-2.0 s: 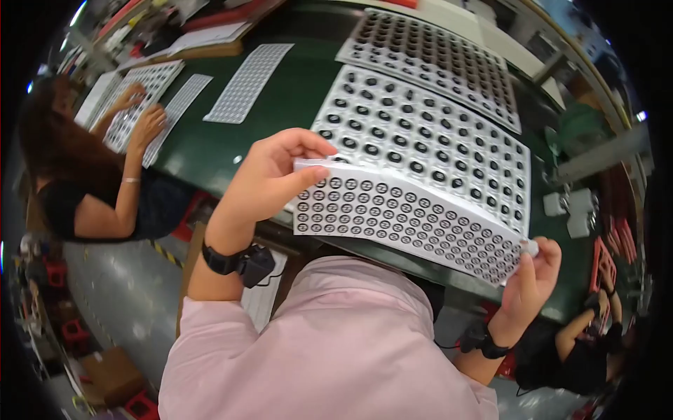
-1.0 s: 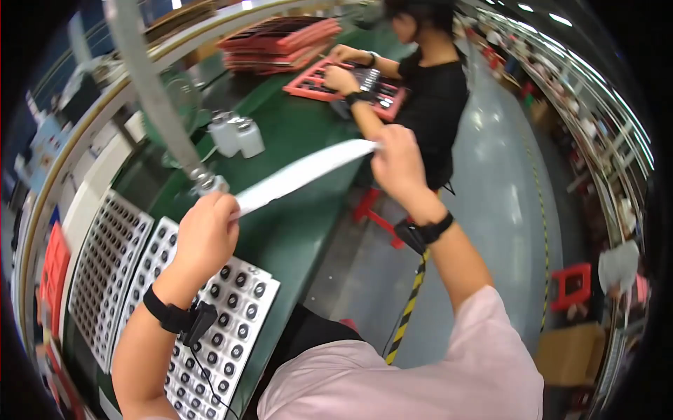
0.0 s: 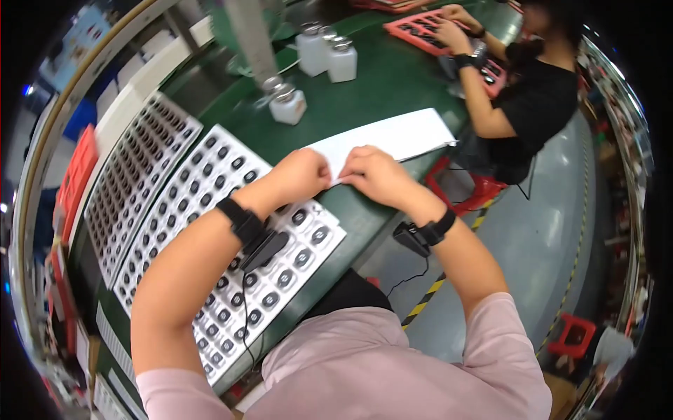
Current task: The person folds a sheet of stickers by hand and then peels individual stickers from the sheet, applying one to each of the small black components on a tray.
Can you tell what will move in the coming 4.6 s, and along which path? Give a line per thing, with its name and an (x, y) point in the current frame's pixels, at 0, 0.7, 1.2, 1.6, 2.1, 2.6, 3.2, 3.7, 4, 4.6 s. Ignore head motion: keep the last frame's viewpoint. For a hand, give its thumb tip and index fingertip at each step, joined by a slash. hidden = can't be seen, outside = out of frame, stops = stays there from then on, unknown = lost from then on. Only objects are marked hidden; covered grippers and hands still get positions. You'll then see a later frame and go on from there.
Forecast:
left hand: (326, 184)/(324, 182) (322, 171)/(320, 171) (327, 173)/(323, 170) (331, 172)/(325, 171) (323, 172)/(326, 166) (324, 173)/(329, 165) (334, 171)/(330, 165) (329, 169)/(330, 164) (334, 169)/(329, 165) (324, 168)/(330, 163)
right hand: (346, 180)/(347, 176) (344, 168)/(342, 166) (344, 163)/(343, 160) (358, 167)/(355, 161) (358, 163)/(358, 159) (369, 166)/(366, 160) (367, 157)/(365, 155) (376, 157)/(373, 151) (385, 152)/(384, 148) (383, 146)/(383, 143)

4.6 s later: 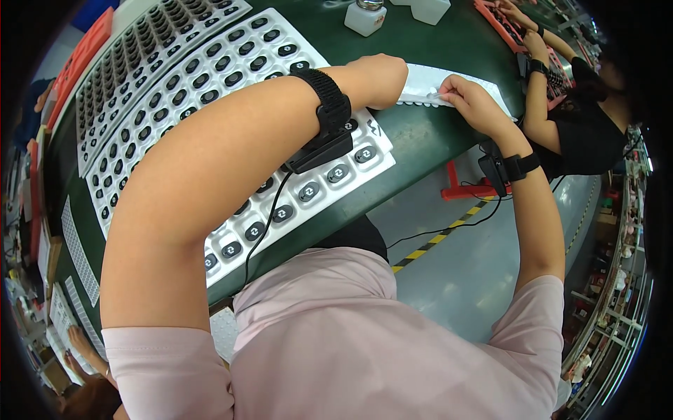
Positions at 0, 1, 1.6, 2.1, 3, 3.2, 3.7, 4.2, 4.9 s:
white sheet of round black stickers: (450, 89) (445, 86) (445, 86) (439, 84) (432, 82) stops
left hand: (381, 91)/(386, 90) (391, 97)/(384, 91) (392, 97)/(384, 91) (387, 95)/(379, 90) (372, 86)/(370, 79) stops
right hand: (446, 98)/(446, 96) (449, 102)/(451, 102) (449, 100)/(451, 98) (460, 109)/(461, 106) (453, 105)/(453, 104) (456, 103)/(460, 101) (459, 105)/(461, 103) (460, 103)/(462, 101) (466, 102)/(468, 102)

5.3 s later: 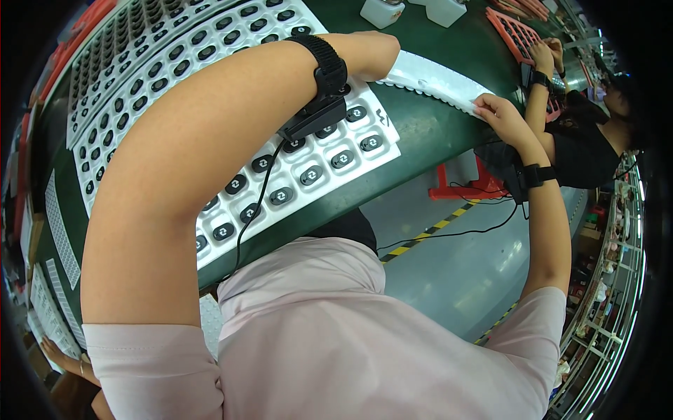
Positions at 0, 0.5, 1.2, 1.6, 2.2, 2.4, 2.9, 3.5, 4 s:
right hand: (476, 112)/(478, 112) (478, 112)/(481, 110) (489, 115)/(490, 112) (489, 114)/(489, 110) (490, 113)/(490, 110) (493, 116)/(493, 114) stops

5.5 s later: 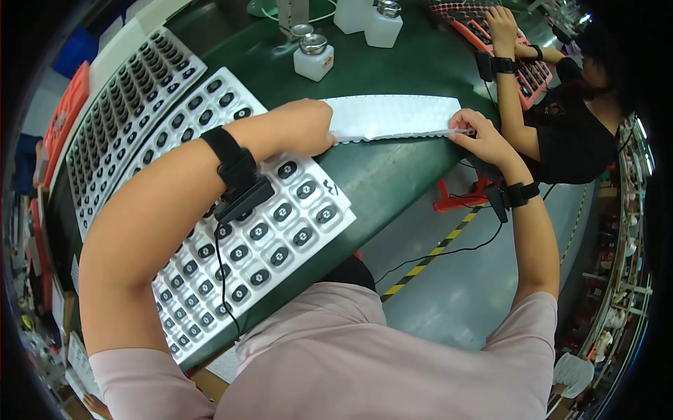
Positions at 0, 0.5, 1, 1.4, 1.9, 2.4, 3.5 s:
left hand: (332, 142)/(317, 133) (335, 138)/(316, 136) (330, 135)/(314, 131) (338, 143)/(328, 129) (352, 136)/(345, 128) (349, 131)/(346, 124) (361, 142)/(391, 130)
right hand: (453, 133)/(458, 128) (446, 130)/(451, 131) (443, 131)/(450, 128) (439, 141)/(442, 133) (406, 134)/(406, 128) (408, 129)/(408, 124) (407, 161)/(410, 135)

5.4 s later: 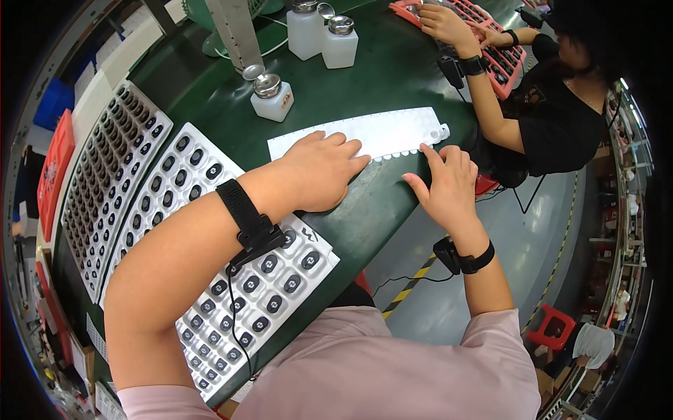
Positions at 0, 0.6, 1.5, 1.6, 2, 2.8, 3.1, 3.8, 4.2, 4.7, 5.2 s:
right hand: (410, 175)/(426, 147) (415, 172)/(433, 143) (423, 174)/(436, 147) (424, 175)/(437, 147) (429, 175)/(438, 146) (383, 176)/(370, 164) (366, 181)/(350, 167) (342, 195)/(338, 170) stops

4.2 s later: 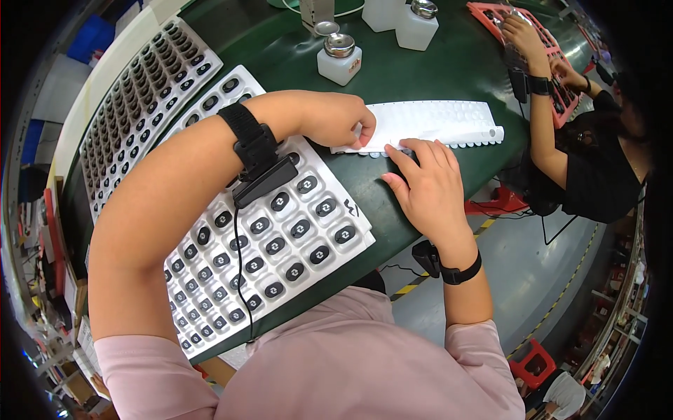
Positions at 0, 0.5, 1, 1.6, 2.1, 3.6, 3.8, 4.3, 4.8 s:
white sheet of round black stickers: (414, 126) (413, 126) (413, 127) (411, 127) (409, 126) (348, 169) (336, 201) (261, 289) (241, 266)
left hand: (356, 151)/(357, 145) (342, 155)/(352, 142) (344, 151)/(365, 150) (344, 163)/(334, 156) (334, 159)/(329, 152) (280, 208)/(271, 220) (243, 255)/(251, 263) (186, 333)/(190, 308) (207, 301)/(195, 279)
right hand: (390, 175)/(394, 150) (391, 177)/(394, 151) (392, 179)/(395, 152) (391, 178)/(394, 151) (394, 174)/(395, 151) (427, 146)/(421, 85) (443, 150)/(438, 98) (378, 197)/(367, 144) (357, 162)/(351, 128)

